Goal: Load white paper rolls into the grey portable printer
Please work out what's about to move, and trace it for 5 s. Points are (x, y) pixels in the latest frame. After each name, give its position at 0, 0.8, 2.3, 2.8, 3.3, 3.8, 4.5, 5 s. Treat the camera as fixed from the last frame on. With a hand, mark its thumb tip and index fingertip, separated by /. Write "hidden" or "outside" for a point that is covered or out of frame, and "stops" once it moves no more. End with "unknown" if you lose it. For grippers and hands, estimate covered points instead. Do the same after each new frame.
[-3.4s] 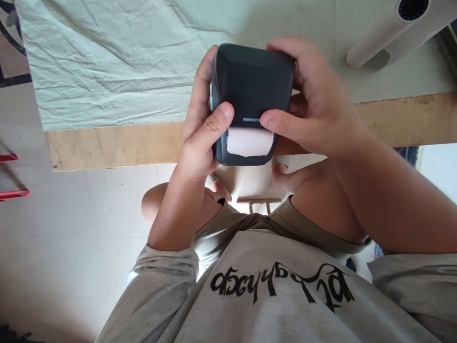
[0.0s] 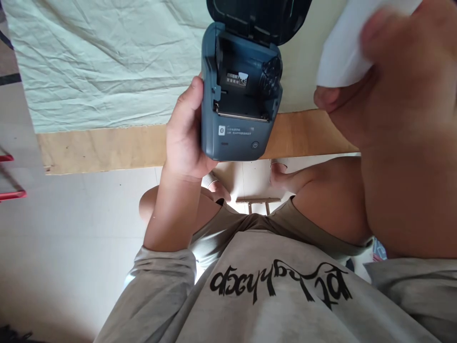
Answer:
white paper roll with narrow core: (353, 43) (309, 65) stops
white paper roll with wide core: (391, 24) (391, 24) hidden (409, 21) (395, 33) (382, 45) (380, 46) (388, 40)
left hand: (187, 69)/(229, 80) (197, 71)/(230, 74) (196, 74)/(233, 75) (202, 76)/(229, 70) (202, 74)/(230, 74) (198, 77)/(229, 75) stops
right hand: (330, 38)/(312, 45) (366, 46)/outside unknown

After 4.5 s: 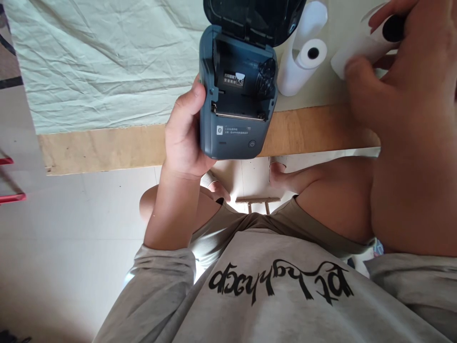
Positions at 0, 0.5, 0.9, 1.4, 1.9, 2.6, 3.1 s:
grey portable printer: (238, 91) (238, 91) (238, 91) (237, 91) (233, 100) (231, 103) (243, 102)
white paper roll with wide core: (368, 46) (374, 40) (377, 34) (322, 51) (254, 72) (231, 109) (244, 135)
left hand: (199, 78)/(225, 75) (197, 79)/(226, 75) (195, 78)/(225, 73) (197, 82)/(225, 71) (209, 86)/(218, 73) (219, 101)/(210, 48) (230, 128)/(213, 47)
right hand: (360, 76)/(368, 25) (360, 70)/(371, 11) (366, 74)/outside unknown

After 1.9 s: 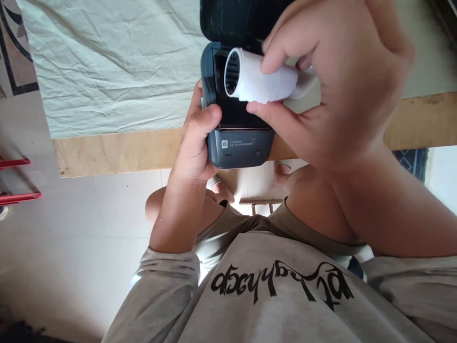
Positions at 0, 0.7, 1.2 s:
grey portable printer: (239, 107) (238, 110) (249, 108)
white paper roll with wide core: (261, 78) (238, 116) (250, 141)
left hand: (216, 94)/(225, 80) (226, 109)/(217, 57) (236, 135)/(220, 55)
right hand: (258, 102)/(266, 72) (239, 145)/(247, 135) (294, 83)/(278, 61)

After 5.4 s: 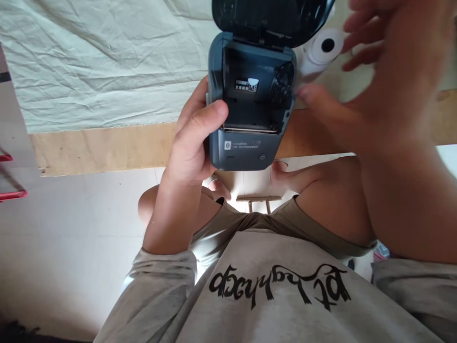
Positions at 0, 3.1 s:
white paper roll with narrow core: (318, 53) (256, 133)
left hand: (224, 101)/(241, 84) (240, 140)/(225, 64)
right hand: (303, 96)/(330, 21) (371, 17)/outside

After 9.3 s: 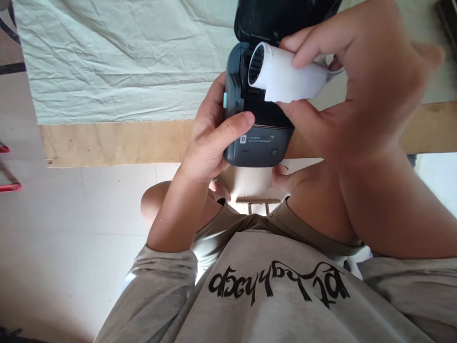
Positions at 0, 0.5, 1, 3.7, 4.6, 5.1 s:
grey portable printer: (258, 107) (261, 103) (270, 102) (265, 100) stops
white paper roll with narrow core: hidden (332, 67) (332, 67) (332, 67) (332, 67) (322, 85)
white paper roll with wide core: (287, 74) (264, 117) (269, 140) hidden (401, 16) (401, 16)
left hand: (252, 106)/(254, 77) (257, 134)/(245, 53) (261, 138)/(251, 60) (242, 82)/(253, 82) (238, 79)/(254, 79) (241, 79)/(257, 75)
right hand: (288, 100)/(284, 71) (284, 131)/(282, 116) (327, 95)/(323, 50) unknown

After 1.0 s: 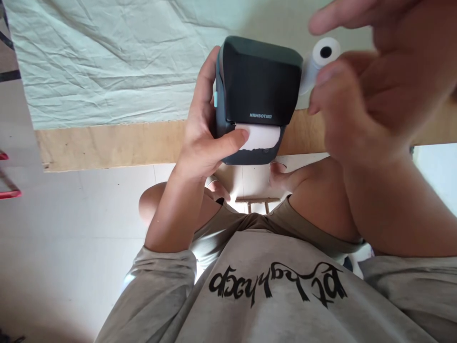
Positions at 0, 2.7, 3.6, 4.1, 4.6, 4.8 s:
white paper roll with narrow core: (318, 61) (318, 61) (318, 61) (319, 78) (318, 80) (353, 41)
white paper roll with wide core: (258, 137) hidden (380, 13) stops
left hand: (250, 136)/(237, 60) (228, 82)/(239, 81) (223, 79)/(241, 79) (226, 79)/(242, 75) (211, 80)/(238, 78) (222, 78)/(239, 78)

